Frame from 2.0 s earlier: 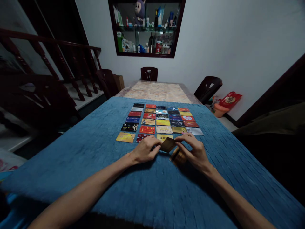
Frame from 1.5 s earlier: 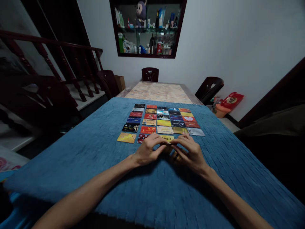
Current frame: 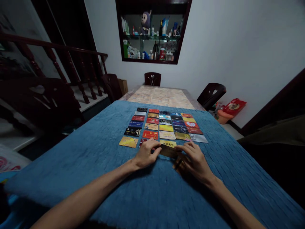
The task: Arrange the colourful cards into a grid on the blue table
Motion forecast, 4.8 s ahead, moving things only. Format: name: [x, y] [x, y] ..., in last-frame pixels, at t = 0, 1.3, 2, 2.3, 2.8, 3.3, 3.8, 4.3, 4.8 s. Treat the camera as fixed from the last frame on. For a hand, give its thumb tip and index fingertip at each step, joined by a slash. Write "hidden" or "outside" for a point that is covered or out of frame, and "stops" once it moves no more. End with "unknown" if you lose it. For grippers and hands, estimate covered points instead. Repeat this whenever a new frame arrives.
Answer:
gold card: [168, 151] [166, 145] [166, 138] [163, 135] [158, 122] [154, 114] stops
left hand: [160, 148]/[162, 149] [157, 146]/[160, 137] [157, 145]/[163, 131] [157, 141]/[162, 129] [151, 128]/[155, 120] [148, 119]/[151, 114] [148, 116]/[150, 115] stops
right hand: [179, 152]/[173, 148] [175, 150]/[172, 140] [174, 145]/[171, 135] [172, 141]/[168, 131] [163, 129]/[161, 122] [158, 119]/[157, 115] stops

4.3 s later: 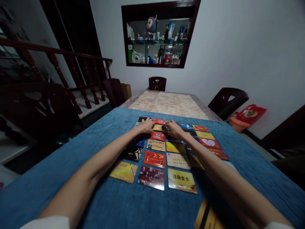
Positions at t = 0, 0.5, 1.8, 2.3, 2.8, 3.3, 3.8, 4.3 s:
gold card with black stripe: [208, 219] [208, 219] [208, 219] [208, 219] [208, 219] [208, 219] [205, 225] [204, 224]
left hand: [152, 130]/[154, 128] [152, 130]/[154, 128] [152, 131]/[154, 129] [156, 130]/[158, 129] [168, 153]/[170, 151] [193, 213]/[194, 207] [191, 217]/[192, 215] outside/[195, 221]
right hand: [163, 131]/[162, 129] [163, 131]/[162, 129] [163, 131]/[162, 128] [167, 129]/[165, 129] [180, 150]/[179, 152] [211, 202]/[202, 202] outside/[197, 209] outside/[198, 210]

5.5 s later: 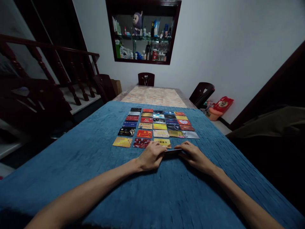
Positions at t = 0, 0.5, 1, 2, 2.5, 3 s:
left hand: [163, 155]/[167, 154] [163, 154]/[166, 155] [164, 157]/[168, 156] [169, 159]/[168, 154] [166, 157]/[166, 157] [162, 155]/[164, 156]
right hand: [180, 153]/[173, 149] [179, 151]/[176, 154] [182, 147]/[180, 148] [173, 154]/[169, 153] [175, 155]/[170, 153] [179, 156]/[174, 155]

